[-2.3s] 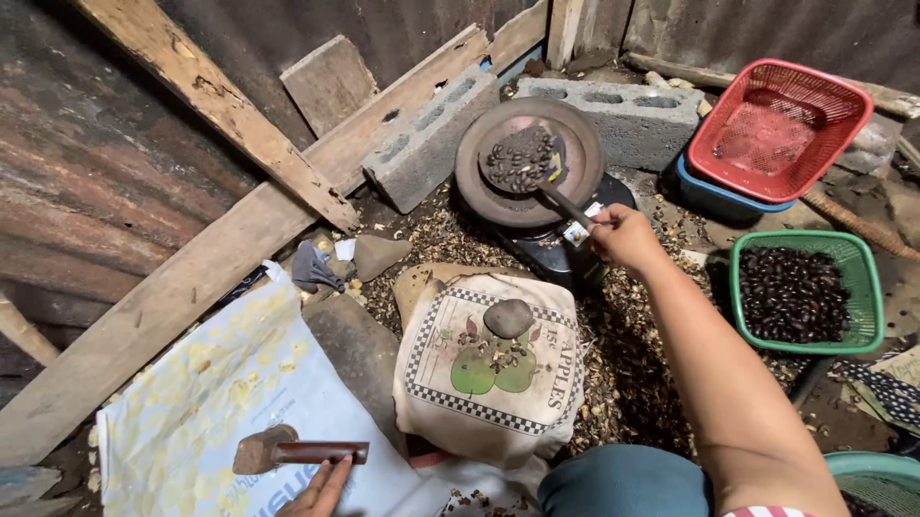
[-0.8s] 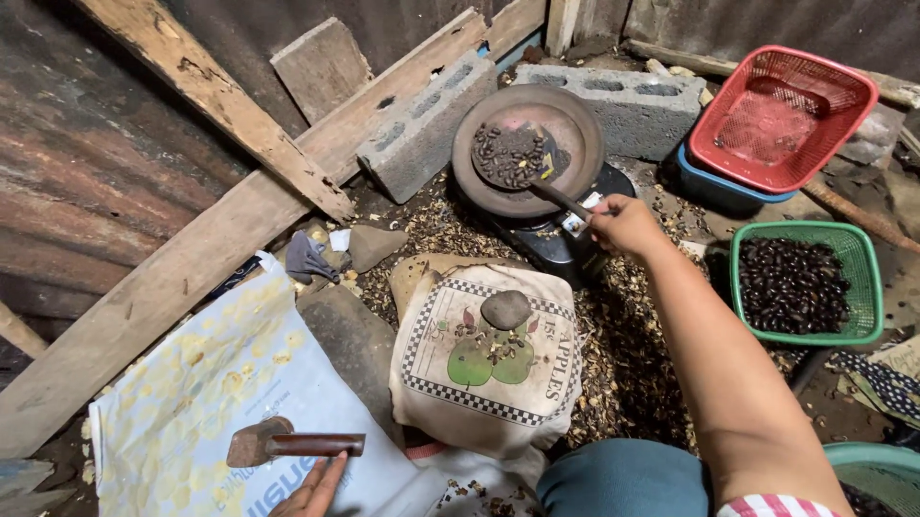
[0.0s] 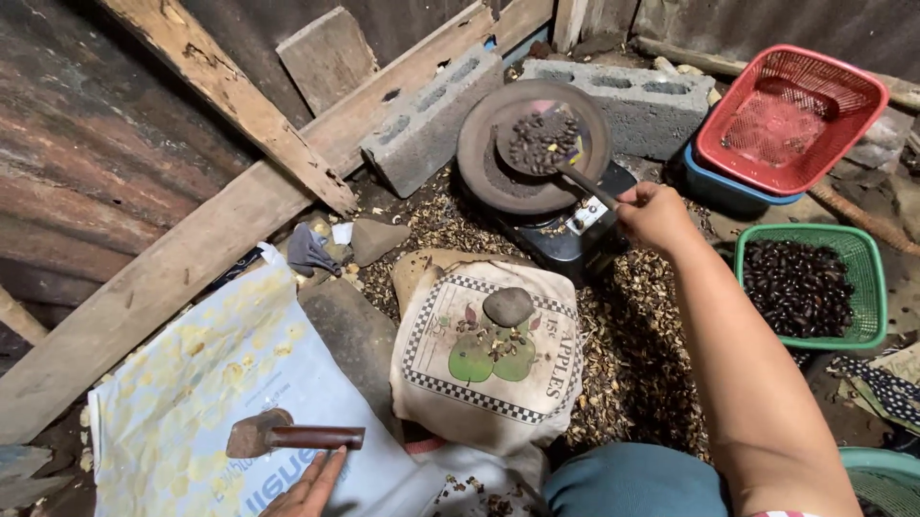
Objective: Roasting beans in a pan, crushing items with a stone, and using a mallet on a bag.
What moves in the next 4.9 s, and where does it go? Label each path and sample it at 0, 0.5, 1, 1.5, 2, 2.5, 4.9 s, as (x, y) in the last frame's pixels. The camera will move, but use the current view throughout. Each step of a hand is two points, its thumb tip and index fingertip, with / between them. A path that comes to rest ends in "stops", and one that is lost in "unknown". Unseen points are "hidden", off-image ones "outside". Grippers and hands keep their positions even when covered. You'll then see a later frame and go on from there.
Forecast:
long-handled ladle: (595, 191) (599, 199) (578, 209) (586, 205) (583, 193) (578, 197) (536, 166)
batch of dark roasted beans: (542, 142) (535, 165) (519, 165) (528, 156) (529, 142) (519, 153) (484, 147)
left hand: (329, 501)/(341, 456) (327, 502)/(342, 462) (336, 499)/(343, 462) (327, 502)/(342, 465) (333, 501)/(342, 464) (344, 501)/(340, 462) (391, 402)/(402, 365)
right hand: (620, 208)/(622, 209) (628, 217)/(630, 216) (611, 229)/(609, 228) (620, 226)/(620, 225) (610, 212)/(610, 211) (607, 218)/(606, 218) (524, 148)/(517, 155)

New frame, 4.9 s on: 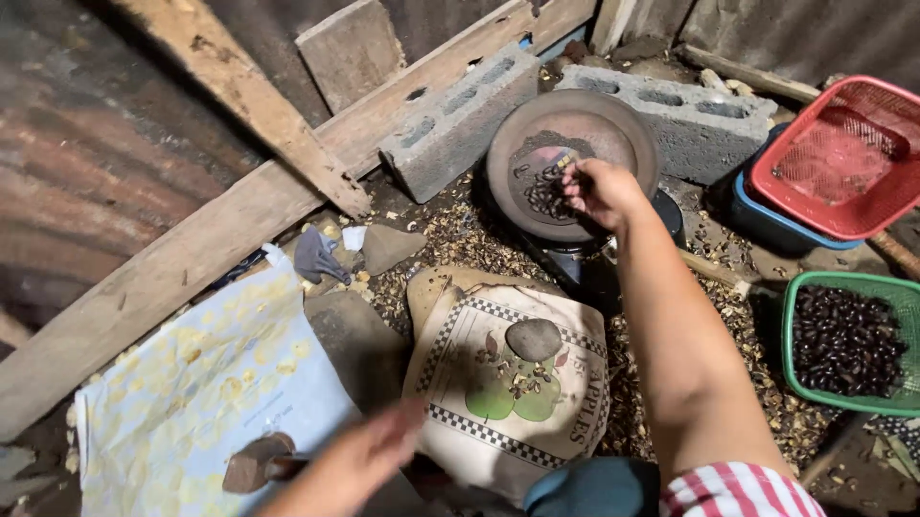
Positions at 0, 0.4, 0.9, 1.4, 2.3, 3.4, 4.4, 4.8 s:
round grey stone: (533, 339) (533, 339) (522, 307) (518, 333) (492, 336) (491, 319) (481, 319) (485, 335)
handful of yellow-kernelled beans: (572, 178) hidden hidden hidden hidden hidden (487, 371) (487, 371)
left hand: (408, 451)/(421, 406) (437, 339)/(445, 345) (487, 359)/(498, 342) (493, 350)/(484, 340) (470, 345)/(467, 330) (462, 344)/(462, 331) (454, 356)/(452, 341) (467, 354)/(457, 344)
right hand: (577, 169)/(569, 177) (467, 341)/(456, 324) (521, 336)/(502, 305) (512, 351)/(506, 316) (485, 349)/(478, 322) (486, 334)/(482, 303) (476, 331)/(473, 304) (487, 357)/(475, 323)

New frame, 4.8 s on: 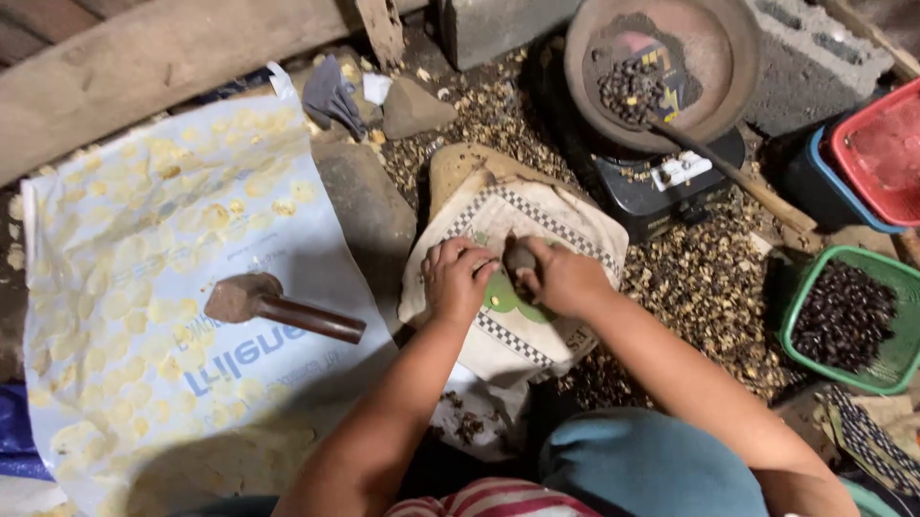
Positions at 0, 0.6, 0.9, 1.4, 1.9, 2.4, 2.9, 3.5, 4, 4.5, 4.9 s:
round grey stone: (522, 260) (510, 250) (499, 248) (493, 257) (535, 253) stops
handful of yellow-kernelled beans: (523, 295) (523, 295) (523, 295) (523, 295) (523, 295) (523, 295) (523, 295) (523, 295) (523, 295) (523, 295) (500, 334)
left hand: (497, 275)/(490, 262) (481, 268)/(487, 252) (479, 273)/(469, 239) (487, 282)/(469, 244) (486, 282)/(471, 245) (478, 290)/(467, 256) (554, 336)/(545, 310) (518, 324)/(523, 316) (500, 307)/(499, 295) (489, 296)/(499, 291) (498, 299)/(508, 311)
right hand: (525, 282)/(520, 245) (516, 272)/(513, 239) (506, 271)/(501, 238) (498, 272)/(493, 243) (630, 293)/(630, 287) (616, 340)/(614, 334) (590, 314)/(583, 313) (563, 315)/(555, 315) (541, 308)/(544, 301) (575, 300)/(573, 287) (544, 279)/(534, 247)

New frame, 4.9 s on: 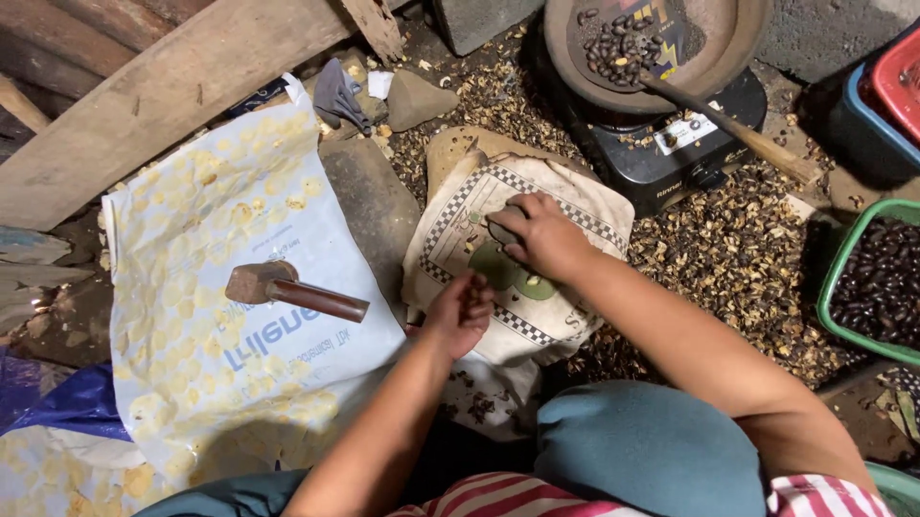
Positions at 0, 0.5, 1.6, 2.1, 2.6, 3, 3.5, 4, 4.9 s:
round grey stone: (507, 225) (531, 174) stops
mallet with brown handle: (285, 290) (285, 290) (285, 290) (285, 290) (323, 250) (255, 132) (302, 173) (266, 171) (283, 211)
handful of yellow-kernelled beans: (473, 303) (450, 290) (489, 276) (158, 252) hidden hidden hidden hidden hidden
left hand: (470, 270)/(481, 280) (451, 260)/(453, 271) (476, 252)/(489, 250) (124, 221)/(160, 211) (261, 226)/(263, 218) (292, 209)/(282, 205) (266, 227)/(260, 222) (274, 222)/(261, 217) (230, 249)/(228, 245)
right hand: (508, 246)/(495, 216) (509, 257)/(508, 253) (503, 265)/(499, 249) (326, 279)/(327, 270) (317, 275)/(349, 262) (246, 179)/(265, 198) (293, 200)/(327, 186) (260, 205)/(273, 199) (285, 234)/(308, 216)

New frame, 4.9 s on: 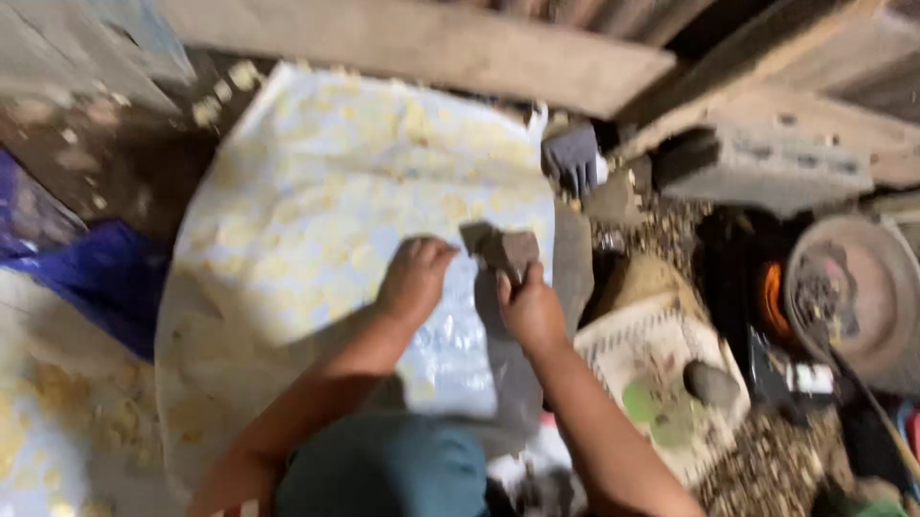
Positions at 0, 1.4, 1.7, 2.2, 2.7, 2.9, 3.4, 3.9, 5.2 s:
mallet with brown handle: (512, 261) (487, 256) (555, 231) (483, 232) (513, 217) (452, 248) (457, 240) (455, 270) (410, 334)
pale blue printed plastic sack: (359, 256) (362, 273) (363, 268) (365, 263) (364, 265) (370, 258) (370, 266) (376, 272) (478, 290)
left hand: (455, 263)/(458, 258) (435, 270)/(431, 264) (448, 265)/(442, 257) (412, 276)/(412, 268) (425, 259)/(416, 226) (388, 255)/(377, 226) stops
right hand: (501, 284)/(528, 283) (474, 276)/(500, 271) (510, 261)/(524, 267) (471, 264)/(498, 262) (480, 254)/(505, 259) (443, 273)/(471, 270) (442, 265)/(469, 261) (451, 300)/(476, 295) (780, 492)/(772, 505)

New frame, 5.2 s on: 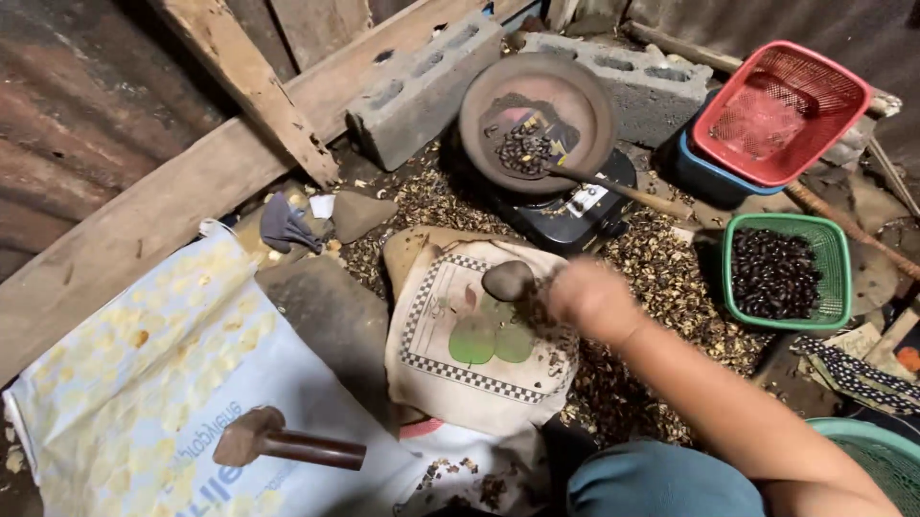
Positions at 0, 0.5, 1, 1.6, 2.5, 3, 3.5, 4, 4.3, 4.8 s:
round grey stone: (507, 280) (507, 280) (507, 280) (512, 274) (506, 314) (508, 299) (494, 307) stops
right hand: (547, 287)/(557, 298) (527, 157)/(553, 149) (538, 136)/(544, 131) (520, 280)/(506, 253) (496, 312)/(487, 284) (498, 297)/(495, 274) (492, 315)/(484, 294) (492, 301)/(485, 275) (489, 310)/(477, 287) (486, 301)/(481, 275)

